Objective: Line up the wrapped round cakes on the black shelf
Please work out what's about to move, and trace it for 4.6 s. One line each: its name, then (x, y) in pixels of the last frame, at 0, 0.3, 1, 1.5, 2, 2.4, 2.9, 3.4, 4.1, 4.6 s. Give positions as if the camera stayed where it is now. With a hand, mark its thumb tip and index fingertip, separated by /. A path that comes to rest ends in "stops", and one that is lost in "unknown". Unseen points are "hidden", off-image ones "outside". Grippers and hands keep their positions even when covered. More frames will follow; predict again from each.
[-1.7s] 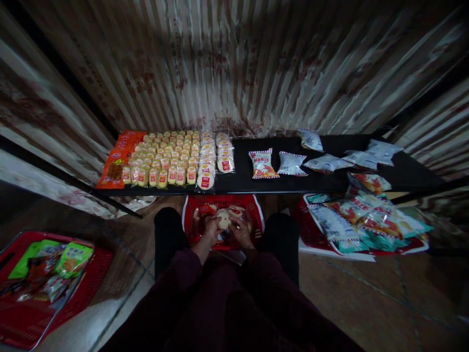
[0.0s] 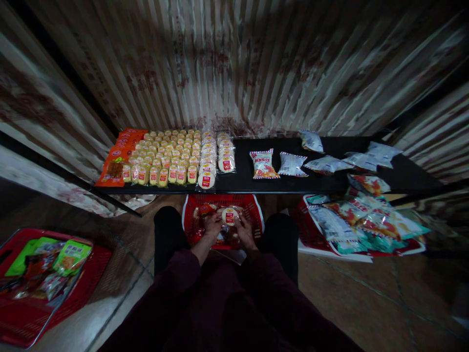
wrapped round cake with red label: (229, 216) (232, 215) (240, 211) (239, 202) (236, 194) (234, 185) (232, 178) (229, 173) stops
left hand: (225, 222)/(223, 215) (227, 221)/(226, 212) (232, 215)/(233, 208) (231, 206)/(230, 202) (228, 198)/(228, 193) (225, 195)/(227, 186) (227, 193)/(229, 180) stops
right hand: (235, 217)/(233, 214) (235, 218)/(236, 211) (246, 215)/(247, 208) (246, 206)/(247, 198) (243, 196)/(246, 188) (242, 188)/(244, 181) (240, 180)/(241, 174) (238, 176)/(238, 169) (236, 174)/(236, 170) (235, 174)/(235, 169)

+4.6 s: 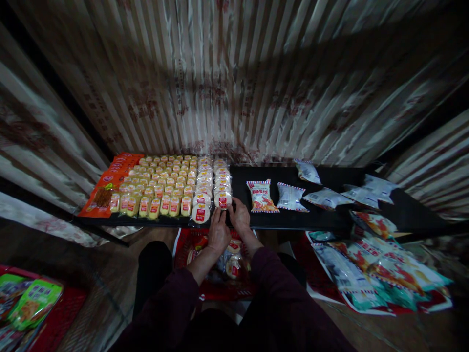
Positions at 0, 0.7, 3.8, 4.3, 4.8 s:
left hand: (223, 226)/(226, 212) (223, 227)/(227, 213) (222, 272)/(220, 260) (219, 267)/(215, 260) (214, 260)/(209, 257)
right hand: (231, 205)/(231, 199) (230, 206)/(232, 199) (227, 259)/(225, 261) (231, 256)/(232, 257) (224, 260)/(225, 261)

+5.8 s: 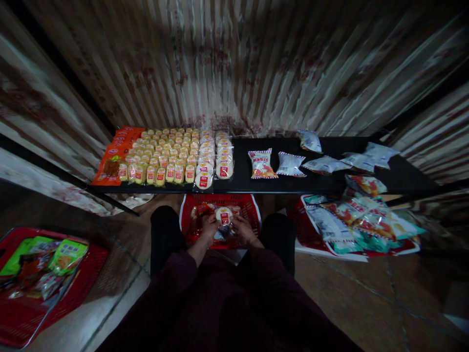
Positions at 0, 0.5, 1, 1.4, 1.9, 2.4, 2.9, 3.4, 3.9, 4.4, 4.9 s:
wrapped round cake with red label: (224, 217) (226, 215) (230, 212) (231, 211) (229, 208) (224, 208) (223, 211) (224, 211) (228, 208) (232, 207) (232, 205)
left hand: (223, 222)/(222, 215) (225, 223)/(225, 212) (224, 219)/(220, 206) (224, 220)/(227, 209) (226, 215)/(226, 209) (226, 214)/(225, 211) (220, 214)/(221, 212) (222, 214)/(222, 211) (224, 212)/(225, 208) (228, 218)/(228, 206) (225, 216)/(229, 205)
right hand: (230, 218)/(230, 216) (232, 217)/(233, 214) (237, 213)/(236, 209) (238, 212)/(237, 208) (232, 213)/(231, 205) (231, 214)/(227, 210) (231, 214)/(229, 208) (233, 214)/(230, 208) (236, 210)/(230, 209) (236, 210)/(233, 207) (239, 208)/(236, 204)

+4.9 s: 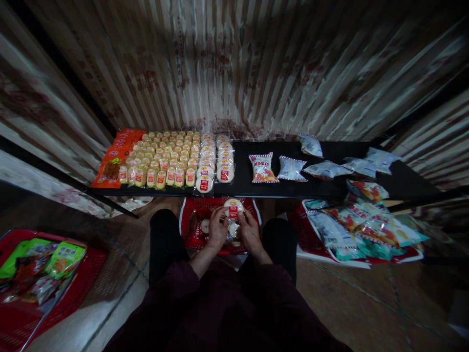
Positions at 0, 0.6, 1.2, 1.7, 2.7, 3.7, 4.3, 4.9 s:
wrapped round cake with red label: (233, 209) (232, 197) (229, 186) (227, 181) stops
left hand: (226, 220)/(230, 209) (223, 208)/(228, 197) (222, 200)/(227, 186) stops
right hand: (240, 212)/(237, 208) (237, 202)/(236, 196) (234, 190)/(233, 185) (233, 185)/(232, 181) (232, 181)/(234, 176) stops

